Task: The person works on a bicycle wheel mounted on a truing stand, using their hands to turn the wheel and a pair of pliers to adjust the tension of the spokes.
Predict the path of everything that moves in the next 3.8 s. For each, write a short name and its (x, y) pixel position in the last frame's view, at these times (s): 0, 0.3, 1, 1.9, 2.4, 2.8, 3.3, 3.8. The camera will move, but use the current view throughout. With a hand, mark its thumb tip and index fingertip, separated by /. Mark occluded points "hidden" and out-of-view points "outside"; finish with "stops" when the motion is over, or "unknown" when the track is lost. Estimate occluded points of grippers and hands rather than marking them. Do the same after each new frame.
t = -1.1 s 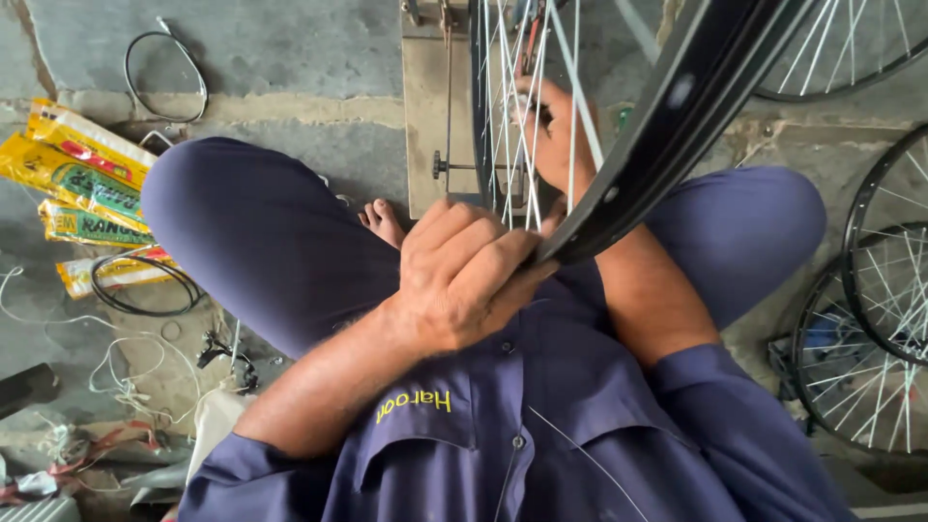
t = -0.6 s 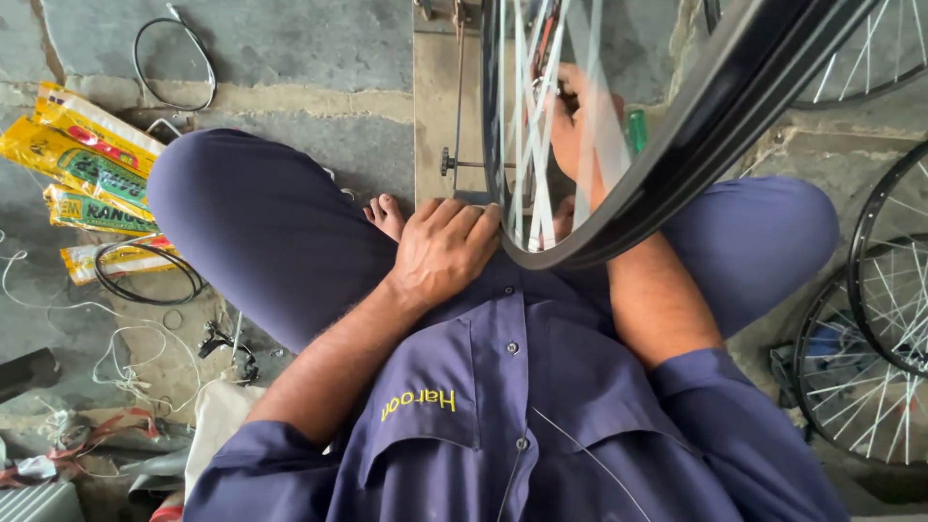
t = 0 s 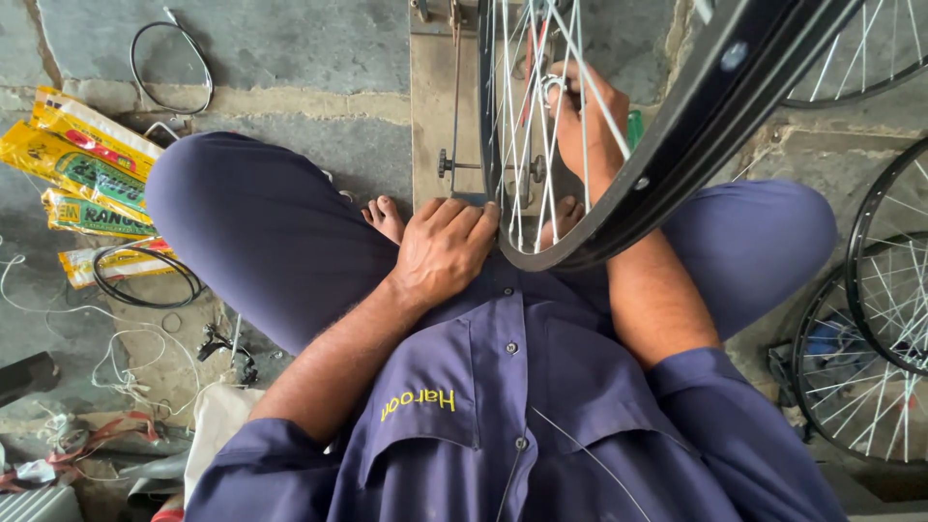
black bicycle wheel with silver spokes: (638, 94) (660, 85) (644, 48) (647, 38) (634, 41) (654, 49) (616, 106) (633, 120)
small round metal spoke wrench: (552, 88) (535, 134) (517, 161) (528, 162) (519, 150) (511, 148) (517, 117) (535, 120)
left hand: (492, 233)/(497, 206) (501, 241)/(502, 219) (525, 238)/(498, 212) (525, 240)/(499, 210) (513, 243)/(496, 225) (508, 237)/(502, 220) (550, 295)/(528, 248) (490, 244)/(493, 218)
right hand: (554, 92)/(555, 71) (538, 132)/(534, 112) (518, 173)/(517, 142) (536, 166)/(544, 145) (518, 149)/(515, 132) (512, 158)/(514, 120) (520, 113)/(521, 102) (536, 116)/(538, 108)

